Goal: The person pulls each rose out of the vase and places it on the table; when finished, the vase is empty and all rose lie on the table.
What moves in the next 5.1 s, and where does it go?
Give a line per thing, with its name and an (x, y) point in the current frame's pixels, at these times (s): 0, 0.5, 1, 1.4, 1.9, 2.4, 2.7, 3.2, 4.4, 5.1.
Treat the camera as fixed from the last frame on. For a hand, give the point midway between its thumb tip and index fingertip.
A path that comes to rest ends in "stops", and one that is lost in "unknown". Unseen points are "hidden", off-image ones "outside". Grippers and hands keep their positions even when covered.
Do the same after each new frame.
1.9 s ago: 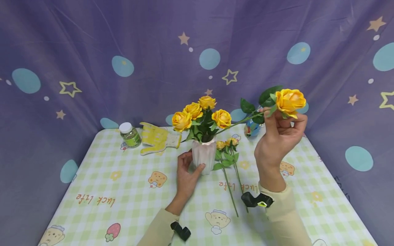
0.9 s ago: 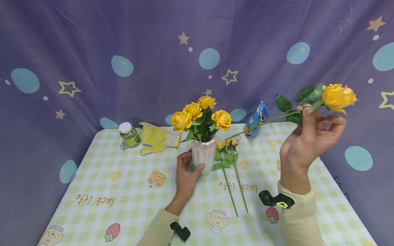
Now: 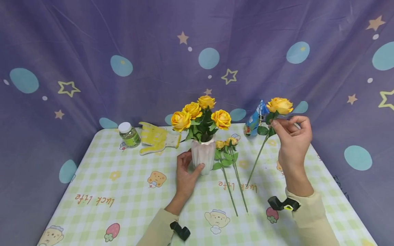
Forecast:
yellow rose: (280, 107) (261, 119) (250, 131) (248, 137) (244, 139) stops
right hand: (277, 122) (263, 132) (251, 141) (249, 146) (246, 148) (245, 149) (246, 148) (250, 143) (250, 139) (249, 139)

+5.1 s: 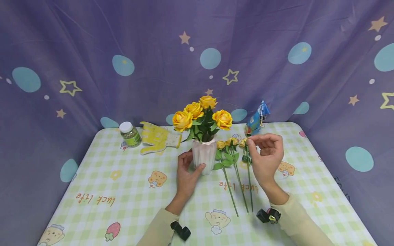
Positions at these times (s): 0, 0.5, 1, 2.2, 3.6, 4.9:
yellow rose: (223, 120) (223, 120) (223, 120) (223, 120) (255, 105) (300, 94)
right hand: (250, 139) (242, 138) (225, 136) (215, 126) (241, 112) (277, 104)

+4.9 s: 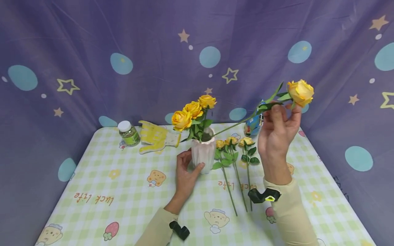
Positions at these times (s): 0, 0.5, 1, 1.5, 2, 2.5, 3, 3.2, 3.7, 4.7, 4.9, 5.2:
yellow rose: (300, 93) (318, 89) (314, 89) (280, 100) (272, 111) (271, 118) (268, 129) (266, 133) (262, 140) (254, 141) stops
right hand: (277, 104) (291, 102) (293, 105) (275, 117) (265, 127) (265, 132) (262, 140) (261, 143) (257, 149) (250, 151) (251, 151) (253, 149)

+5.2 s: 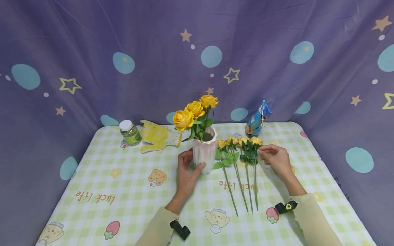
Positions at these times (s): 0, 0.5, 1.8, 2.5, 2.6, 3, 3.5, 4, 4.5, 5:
yellow rose: (209, 102) (209, 102) (209, 102) (209, 102) (209, 102) (209, 102) (209, 102) (209, 102) (213, 101) (220, 97)
right hand: (255, 150) (256, 145) (243, 143) (221, 140) (218, 139) (210, 132) (208, 124) (202, 122) (204, 120) (210, 115)

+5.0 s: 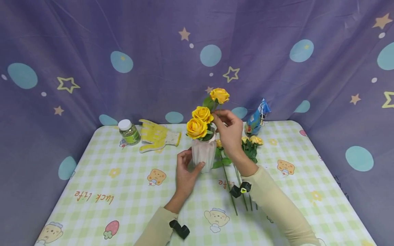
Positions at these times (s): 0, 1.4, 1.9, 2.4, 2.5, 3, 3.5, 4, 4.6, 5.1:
yellow rose: (219, 96) (249, 80) (268, 74) (282, 70) (286, 70) (302, 67) (307, 72) (285, 91) (285, 113) (281, 125)
right hand: (209, 114) (232, 99) (245, 93) (256, 90) (259, 89) (274, 87) (283, 92) (271, 109) (276, 129) (274, 139)

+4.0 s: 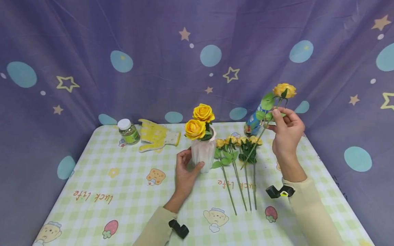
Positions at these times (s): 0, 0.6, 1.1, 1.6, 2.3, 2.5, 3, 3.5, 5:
yellow rose: (284, 91) (284, 113) (281, 126) (271, 136) (268, 141) stops
right hand: (271, 110) (275, 129) (273, 140) (267, 148) (266, 151) (266, 151) (266, 152) (263, 151) (268, 155)

